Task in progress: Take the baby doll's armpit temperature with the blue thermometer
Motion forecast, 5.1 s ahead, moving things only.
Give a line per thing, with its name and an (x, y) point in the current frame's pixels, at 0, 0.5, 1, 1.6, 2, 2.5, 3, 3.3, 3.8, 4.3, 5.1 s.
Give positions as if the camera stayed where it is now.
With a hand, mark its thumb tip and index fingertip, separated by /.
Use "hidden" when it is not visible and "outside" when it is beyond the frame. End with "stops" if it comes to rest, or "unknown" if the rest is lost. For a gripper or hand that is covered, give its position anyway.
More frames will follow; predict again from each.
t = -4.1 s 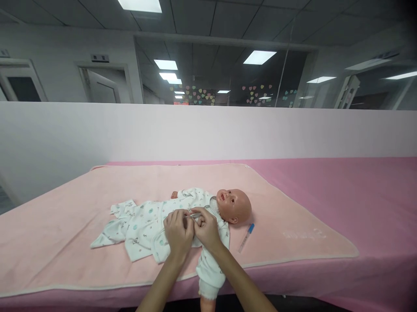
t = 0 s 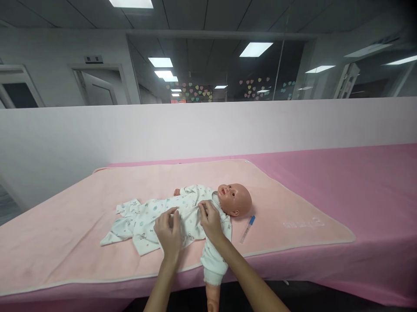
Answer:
left hand: (178, 212)/(179, 210) (177, 220)/(179, 219) (178, 219)/(182, 219) (180, 217)/(183, 219) (179, 217)/(182, 217) (178, 216)/(181, 218) (179, 217)/(183, 220) (177, 217)/(181, 218) (175, 215)/(176, 211) (173, 215)/(174, 211) (171, 220)/(177, 212)
right hand: (203, 205)/(199, 208) (184, 224)/(178, 217) (185, 218)/(182, 219) (185, 221)/(183, 218) (185, 220)/(182, 221) (184, 220)/(179, 219) (184, 220)/(182, 220) (187, 217)/(183, 214) (191, 212)/(186, 213) (192, 211)/(187, 212) (203, 208)/(198, 204)

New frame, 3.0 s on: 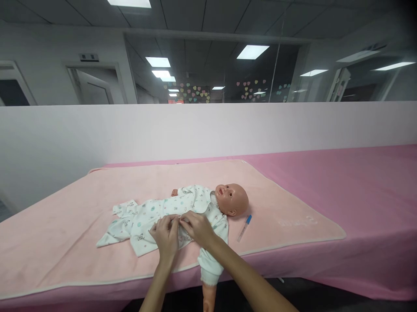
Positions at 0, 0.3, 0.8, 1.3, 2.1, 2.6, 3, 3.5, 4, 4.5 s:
blue-tipped thermometer: (245, 227) (245, 227) (245, 227) (245, 227) (245, 227) (245, 227) (241, 224) (235, 220) (199, 190) hidden
white patterned baby onesie: (168, 224) (168, 224) (168, 224) (167, 223) (166, 223) (168, 222) (172, 221) (175, 212) (173, 217) (173, 220)
left hand: (176, 217)/(181, 220) (175, 217)/(178, 218) (172, 216)/(173, 211) (171, 216)/(171, 212) (168, 220)/(175, 213) (207, 206)/(208, 204) (186, 184)/(186, 191) (189, 170)/(187, 174) (192, 173)/(188, 177) (188, 186)/(191, 183)
right hand: (181, 221)/(180, 220) (184, 218)/(180, 215) (189, 213)/(184, 213) (189, 212)/(185, 213) (200, 208)/(196, 205) (239, 231)/(236, 230) unknown

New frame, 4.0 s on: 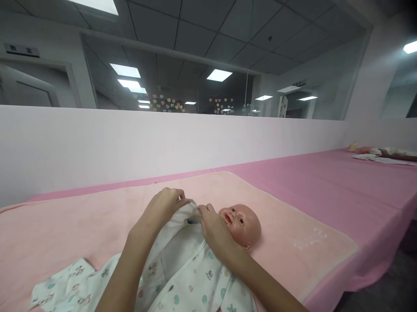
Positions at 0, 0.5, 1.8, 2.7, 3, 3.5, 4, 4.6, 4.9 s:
white patterned baby onesie: (163, 277) (165, 284) (161, 293) stops
left hand: (189, 199)/(183, 206) (186, 221)/(190, 215) (181, 220)/(174, 230) stops
right hand: (206, 218)/(196, 213) (207, 213)/(203, 215) (245, 201)/(247, 197) (246, 204)/(246, 194) (243, 202)/(237, 206) (243, 201)/(235, 203) (248, 196)/(239, 199) stops

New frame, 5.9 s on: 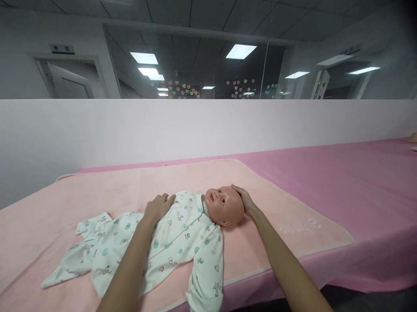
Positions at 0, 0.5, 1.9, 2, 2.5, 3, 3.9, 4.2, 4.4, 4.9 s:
blue-tipped thermometer: hidden hidden hidden hidden (213, 207) (195, 207) (182, 213) (184, 218) (215, 230) (250, 235)
left hand: (175, 195)/(171, 201) (175, 195)/(171, 200) (178, 192)/(179, 200) (178, 192)/(179, 198) (189, 195)/(190, 202) (203, 210)/(201, 211) (201, 210)/(203, 211) (201, 211)/(204, 211) (202, 210)/(204, 210) (200, 205)/(202, 207)
right hand: (231, 186)/(223, 190) (232, 186)/(225, 190) (187, 203)/(185, 208) (185, 202)/(181, 205) (224, 213)/(216, 213) (220, 211)/(205, 210) (211, 207)/(196, 224) (213, 208)/(198, 223) (239, 222)/(231, 238) (260, 224)/(266, 238)

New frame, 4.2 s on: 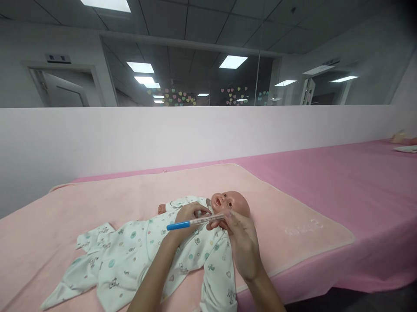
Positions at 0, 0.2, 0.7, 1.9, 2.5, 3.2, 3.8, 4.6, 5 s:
blue-tipped thermometer: (197, 222) (226, 233) (257, 238) stops
left hand: (209, 216)/(210, 216) (209, 214)/(210, 214) (207, 209)/(209, 211) (193, 196)/(194, 196) (205, 215)/(209, 212) (205, 215)/(208, 215) (205, 220)/(207, 217) (203, 219)/(205, 211) (198, 235)/(203, 208)
right hand: (226, 211)/(211, 227) (249, 224)/(242, 241) (267, 226)/(274, 240) (202, 220)/(199, 218) (208, 228)/(207, 226) (207, 219)/(205, 218) (208, 218)/(204, 220) (206, 220)/(204, 219) (202, 228)/(196, 221)

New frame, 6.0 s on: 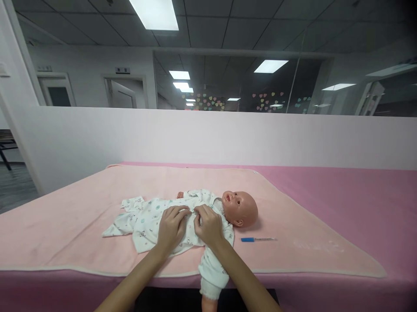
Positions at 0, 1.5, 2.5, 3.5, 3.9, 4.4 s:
left hand: (184, 217)/(192, 215) (192, 216)/(197, 212) (185, 219)/(191, 210) (175, 219)/(180, 215) (182, 223)/(184, 216) (181, 223)/(184, 219)
right hand: (200, 216)/(194, 213) (201, 212)/(195, 210) (206, 207)/(200, 207) (187, 223)/(184, 222) (188, 220)/(185, 221) (189, 218)/(185, 219)

